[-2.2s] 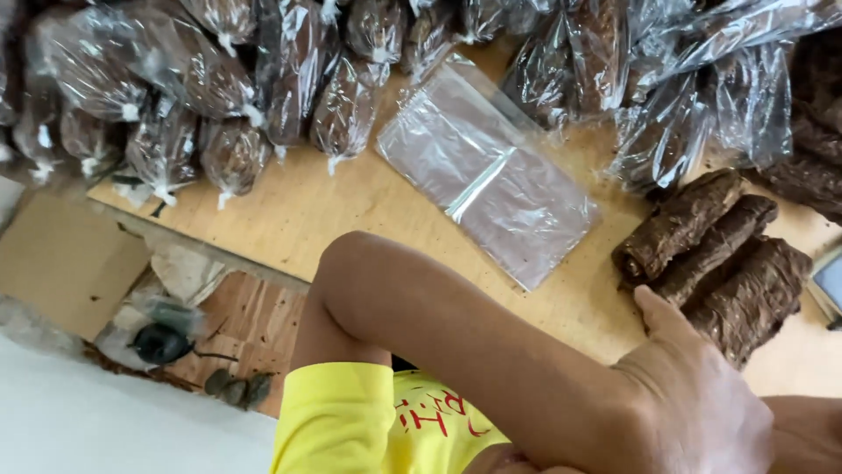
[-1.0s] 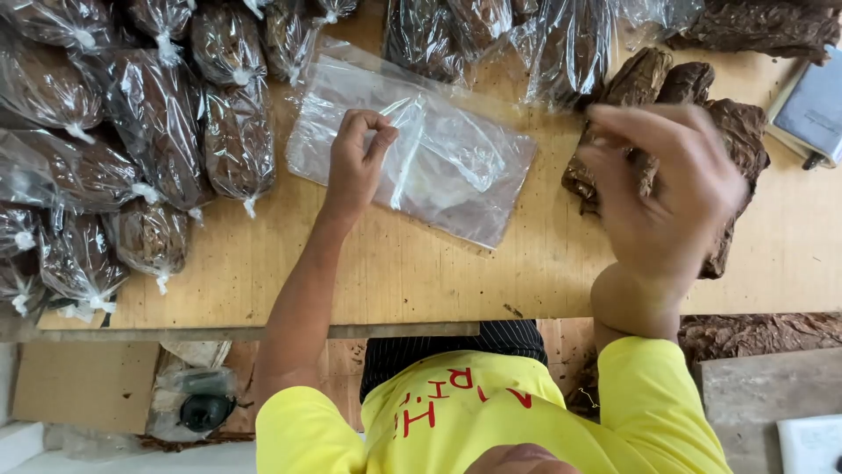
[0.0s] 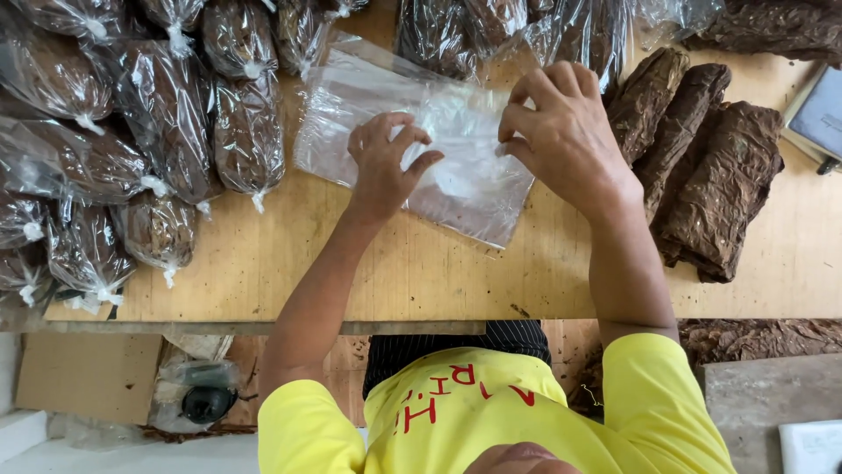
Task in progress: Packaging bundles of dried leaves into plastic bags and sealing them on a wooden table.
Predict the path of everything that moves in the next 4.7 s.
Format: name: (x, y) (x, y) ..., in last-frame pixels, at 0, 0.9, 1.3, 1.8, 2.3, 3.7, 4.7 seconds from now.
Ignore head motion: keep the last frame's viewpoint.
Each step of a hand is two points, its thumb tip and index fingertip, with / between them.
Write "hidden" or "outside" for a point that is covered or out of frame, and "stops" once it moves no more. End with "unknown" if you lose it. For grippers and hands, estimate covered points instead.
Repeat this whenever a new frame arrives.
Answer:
clear plastic bag: (463, 138) (462, 132) (436, 111) (457, 128) (462, 139) (504, 167) (496, 163)
rolled bundle of dried leaves: (726, 188) (726, 188) (726, 188) (726, 188) (726, 188) (726, 188) (756, 143)
left hand: (440, 153)/(424, 137) (419, 135)/(421, 135) (392, 121)/(395, 122) (419, 136)/(419, 133) (439, 154)/(428, 123) (431, 175)/(466, 153) (464, 202)/(494, 184)
right hand: (499, 149)/(507, 133) (491, 119)/(507, 122) (518, 106)/(527, 104) (486, 96)/(491, 100) (484, 92)/(496, 104) (600, 209)/(598, 192) (723, 176)/(785, 166)

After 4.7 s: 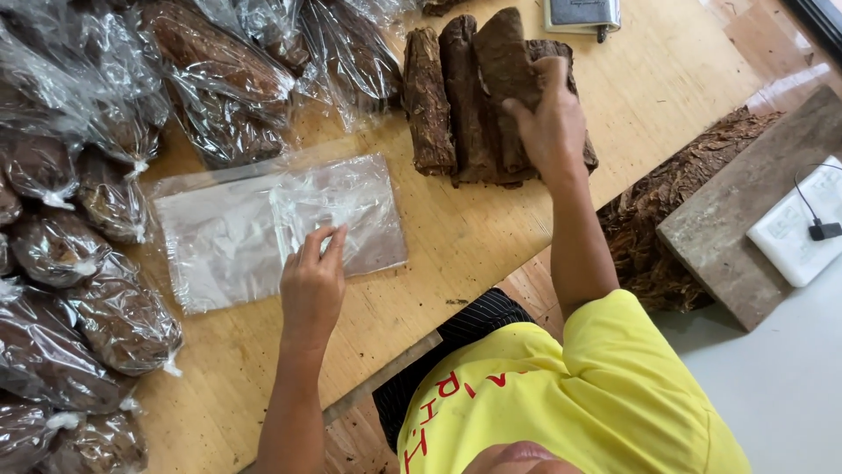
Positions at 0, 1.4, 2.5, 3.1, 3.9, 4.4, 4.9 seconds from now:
clear plastic bag: (329, 211) (274, 250) (289, 215) (322, 224) (320, 237) (342, 237) (328, 253)
rolled bundle of dried leaves: (510, 66) (379, 264) (361, 256) (350, 258) (321, 255) (306, 247) (304, 264)
left hand: (333, 254)/(343, 227) (305, 267)/(311, 225) (355, 279)/(372, 243) (367, 304)/(394, 269) (395, 333)/(429, 290) (232, 260)/(180, 243) (219, 261)/(170, 242)
right hand: (511, 102)/(541, 70) (386, 268)/(348, 254) (376, 262)/(349, 235) (356, 276)/(340, 251) (309, 270)/(298, 241) (305, 258)/(282, 214) (312, 274)/(281, 226)

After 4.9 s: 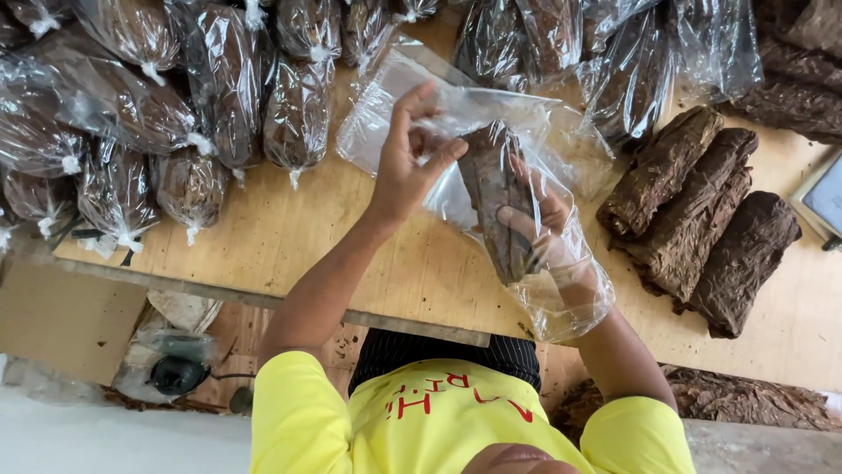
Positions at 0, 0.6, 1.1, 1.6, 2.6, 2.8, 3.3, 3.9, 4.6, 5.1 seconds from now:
clear plastic bag: (533, 211) (530, 207) (535, 215) (535, 218) (499, 167) (500, 165) (448, 128) (539, 221) (544, 247) (547, 268)
rolled bundle of dried leaves: (501, 200) (494, 208) (501, 190) (506, 200) (468, 148) (471, 149) (405, 121) (509, 252) (525, 281) (528, 294)
left hand: (457, 140)/(435, 93) (506, 206)/(514, 147) (589, 257)/(591, 248) (488, 173)/(460, 105) (444, 153)/(456, 140) (488, 172)/(480, 159) (429, 127)/(417, 114) (508, 259)/(528, 266) (536, 292)/(548, 296) (539, 309)/(546, 310)
right hand: (503, 214)/(512, 157) (496, 222)/(496, 185) (506, 211)/(506, 183) (497, 214)/(513, 164) (502, 199)/(534, 145) (513, 194)/(546, 144) (551, 189)/(609, 115) (605, 191)/(536, 168) (566, 218)/(543, 197) (603, 176)/(591, 176)

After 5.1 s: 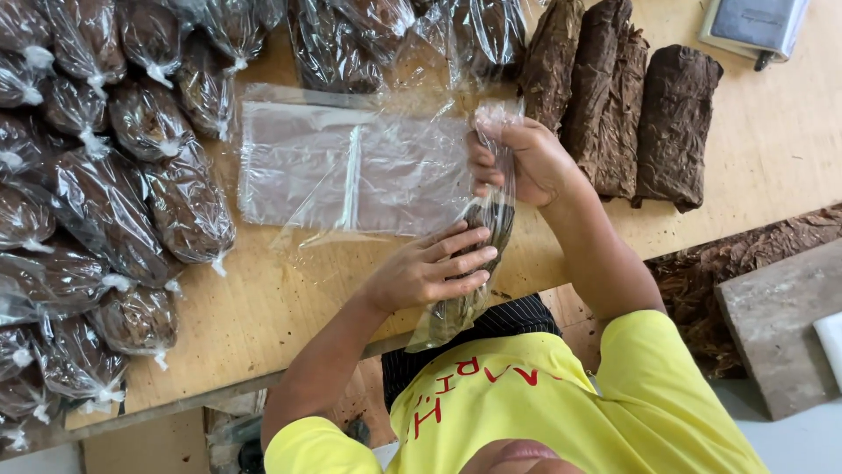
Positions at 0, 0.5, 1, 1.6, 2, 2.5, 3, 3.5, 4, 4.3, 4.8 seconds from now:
clear plastic bag: (474, 237) (499, 275) (512, 286) (548, 289) (547, 267) (438, 249) (440, 244) (466, 199) (428, 257) (411, 289) (414, 252)
rolled bundle of dried leaves: (467, 270) (499, 283) (519, 288) (550, 296) (545, 282) (433, 278) (435, 266) (428, 265) (419, 263) (402, 305) hidden
left hand: (480, 281)/(488, 278) (459, 306)/(485, 309) (505, 301)/(423, 150) (534, 258)/(524, 273) (535, 244)/(509, 277) (461, 214)/(452, 254) (456, 206)/(446, 216) (471, 219)/(438, 227) (463, 287)/(450, 261) (436, 261)/(470, 256) (409, 253)/(441, 263)
right hand: (485, 122)/(475, 127) (527, 186)/(493, 184) (463, 258)/(424, 248) (521, 197)/(481, 186) (554, 134)/(536, 130) outside (454, 218)/(431, 209) (526, 194)/(504, 180) (462, 258)/(470, 236) (460, 246)/(462, 221) (459, 287)/(393, 196)

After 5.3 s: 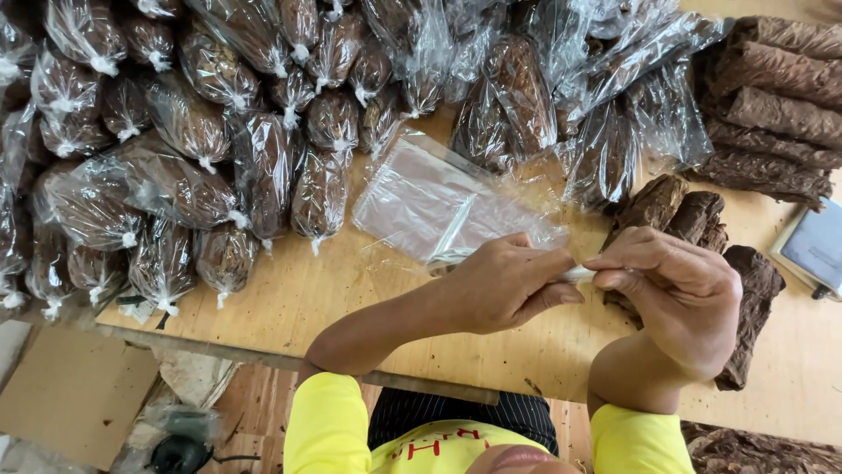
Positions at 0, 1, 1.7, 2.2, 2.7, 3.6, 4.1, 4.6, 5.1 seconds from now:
clear plastic bag: (553, 276) (514, 291) (529, 275) (522, 265) (501, 223) (629, 280) (479, 200) (487, 232) (473, 285)
rolled bundle of dried leaves: hidden hidden hidden hidden hidden (642, 287) (466, 207) (486, 241) (471, 291)
left hand: (575, 295)/(565, 287) (529, 273)/(521, 289) (521, 283)/(512, 294) (519, 277)/(519, 251) (479, 221)/(486, 214) (504, 210)/(503, 201) (518, 191)/(491, 191) (519, 204)/(495, 200) (519, 233)/(511, 232)
right hand: (595, 275)/(594, 263) (492, 307)/(505, 225) (554, 291)/(546, 263) (569, 284)/(558, 271) (542, 238)/(525, 236) (505, 203)/(510, 201) (505, 195)/(507, 209) (516, 220)/(501, 230) (535, 242)/(519, 250)

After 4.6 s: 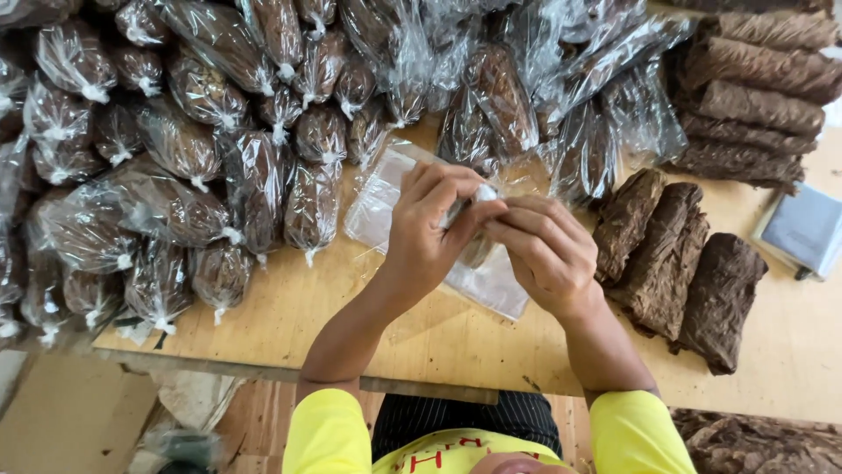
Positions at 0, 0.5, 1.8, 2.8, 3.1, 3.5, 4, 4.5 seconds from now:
clear plastic bag: (474, 230) (464, 283) (558, 330) (571, 300) (586, 313) (577, 321) (531, 287) (505, 247)
rolled bundle of dried leaves: (474, 240) (462, 289) (561, 338) (575, 306) (590, 320) (579, 326) (533, 293) (507, 254)
left hand: (503, 202)/(480, 200) (505, 229)/(498, 229) (514, 262)/(505, 262) (522, 272)/(513, 259) (534, 286)/(527, 276) (536, 301)/(535, 287) (499, 240)/(510, 229) (495, 205)/(488, 197)
right hand: (500, 217)/(487, 227) (520, 238)/(506, 246) (558, 230)/(538, 204) (582, 282)/(573, 254) (592, 297)/(577, 273) (584, 303)/(585, 285) (519, 259)/(534, 239) (511, 228)/(525, 209)

